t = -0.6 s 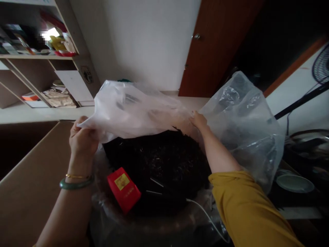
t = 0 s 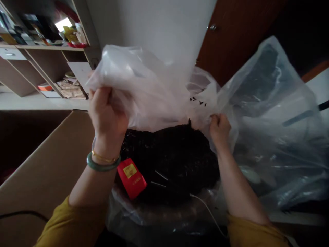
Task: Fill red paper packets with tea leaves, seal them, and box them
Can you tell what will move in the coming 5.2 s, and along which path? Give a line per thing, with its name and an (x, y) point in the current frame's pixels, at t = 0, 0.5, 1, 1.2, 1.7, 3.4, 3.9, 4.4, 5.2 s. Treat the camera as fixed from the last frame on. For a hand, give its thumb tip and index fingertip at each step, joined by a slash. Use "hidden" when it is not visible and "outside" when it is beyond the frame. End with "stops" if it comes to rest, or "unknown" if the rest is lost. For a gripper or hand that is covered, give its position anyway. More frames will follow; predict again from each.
large translucent plastic bag: (188, 118) (186, 132) (183, 146) stops
pile of dark tea leaves: (170, 161) (170, 161) (164, 161) (163, 162) (166, 162) hidden (161, 162) (163, 171) (165, 169)
left hand: (105, 82)/(100, 91) (133, 103)/(128, 99) unknown
right hand: (218, 117)/(214, 119) (200, 125)/(198, 123) (185, 138)/(185, 133) (179, 133)/(184, 132) (171, 143)/(172, 139) unknown

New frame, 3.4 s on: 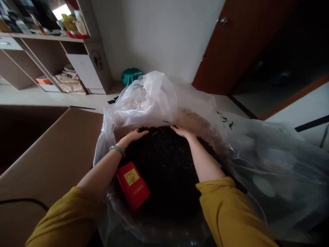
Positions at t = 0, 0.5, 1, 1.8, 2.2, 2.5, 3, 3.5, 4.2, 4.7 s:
stack of red paper packets: (133, 185) (133, 185) (133, 185) (133, 187) (134, 184) (130, 182) (131, 195) (131, 189) (127, 181) (127, 181)
red paper packet: hidden hidden hidden hidden hidden hidden (136, 199) (136, 195) (143, 197) (144, 200)
pile of dark tea leaves: hidden (167, 167) (172, 183) (173, 178) stops

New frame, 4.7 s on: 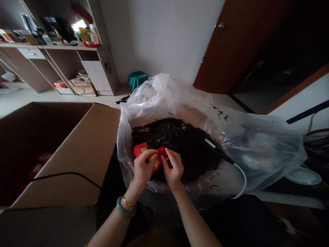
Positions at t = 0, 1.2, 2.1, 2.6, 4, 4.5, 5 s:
red paper packet: (158, 158) (166, 154) (169, 166) (172, 171) (156, 143) (157, 138) (160, 137)
left hand: (155, 155)/(157, 152) (163, 159)/(165, 147) (169, 170)/(168, 158) (172, 174)/(173, 160) (156, 148)/(155, 139) (158, 144)/(157, 134) (161, 142)/(159, 132)
right hand: (164, 157)/(164, 149) (167, 153)/(167, 156) (168, 167)/(165, 169) (174, 163)/(167, 169) (169, 146)/(162, 138) (175, 138)/(169, 128) (174, 134)/(163, 127)

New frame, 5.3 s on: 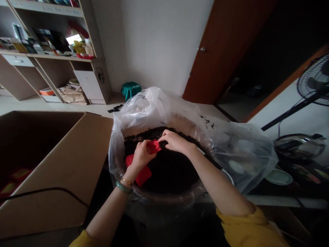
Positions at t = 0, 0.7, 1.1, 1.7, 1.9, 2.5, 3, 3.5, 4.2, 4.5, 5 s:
red paper packet: (153, 148) (151, 148) (151, 147) (152, 149) (153, 148) (156, 153) (154, 153) (155, 154) (157, 159) stops
left hand: (154, 152)/(152, 143) (155, 152)/(151, 142) (156, 151)/(150, 140) (157, 154)/(149, 136) (156, 155)/(151, 142) (160, 153)/(156, 149) (154, 145)/(154, 144) (156, 145)/(154, 143) (164, 159)/(160, 155) (163, 155)/(160, 153) (162, 152)/(159, 151)
right hand: (167, 145)/(157, 143) (159, 144)/(153, 134) (159, 144)/(150, 136) (151, 146)/(151, 150) (156, 141)/(154, 145) (154, 139)/(156, 144) (155, 141)/(152, 138) (157, 140)/(157, 142) (153, 145)/(155, 147) (152, 145)/(154, 147) (198, 155)/(201, 148)

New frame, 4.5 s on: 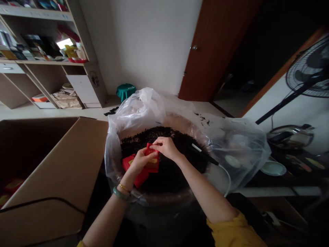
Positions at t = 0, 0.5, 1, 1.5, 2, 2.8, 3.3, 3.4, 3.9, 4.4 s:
red paper packet: (152, 159) (152, 159) (153, 157) (154, 157) (149, 159) (148, 158) (150, 163) (149, 164) (148, 162) (147, 169)
black corded heat sealer: (205, 154) (204, 153) (202, 152) (179, 144) (183, 149) (163, 129) (158, 141) (157, 142) (160, 153) (156, 156)
left hand: (159, 155)/(156, 153) (157, 153)/(154, 151) (152, 149)/(153, 153) (153, 148)/(155, 153) (150, 149)/(150, 156) (145, 146)/(147, 154) (152, 153)/(152, 155) (156, 159)/(154, 155) (155, 160)/(152, 158) (153, 158)/(153, 156)
right hand: (148, 145)/(150, 148) (195, 153)/(197, 146) (194, 153)/(196, 148) (171, 145)/(170, 138) (175, 148)/(179, 137) (168, 127)/(164, 134) (152, 151)/(159, 154) (152, 151)/(158, 154) (163, 155)/(163, 151) (159, 159)/(160, 154)

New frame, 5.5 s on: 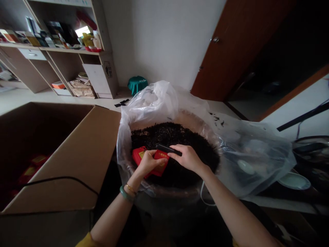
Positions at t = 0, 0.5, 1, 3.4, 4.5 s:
red paper packet: (160, 163) (160, 160) (161, 162) (154, 152) (144, 138)
black corded heat sealer: (171, 151) (177, 144) (175, 141) hidden (168, 154)
left hand: (168, 159)/(165, 157) (166, 150)/(163, 151) (162, 146)/(162, 150) (158, 156)/(158, 158) (143, 141)/(149, 135)
right hand: (168, 153)/(166, 148) (170, 147)/(169, 141) (168, 149)/(171, 140) unknown

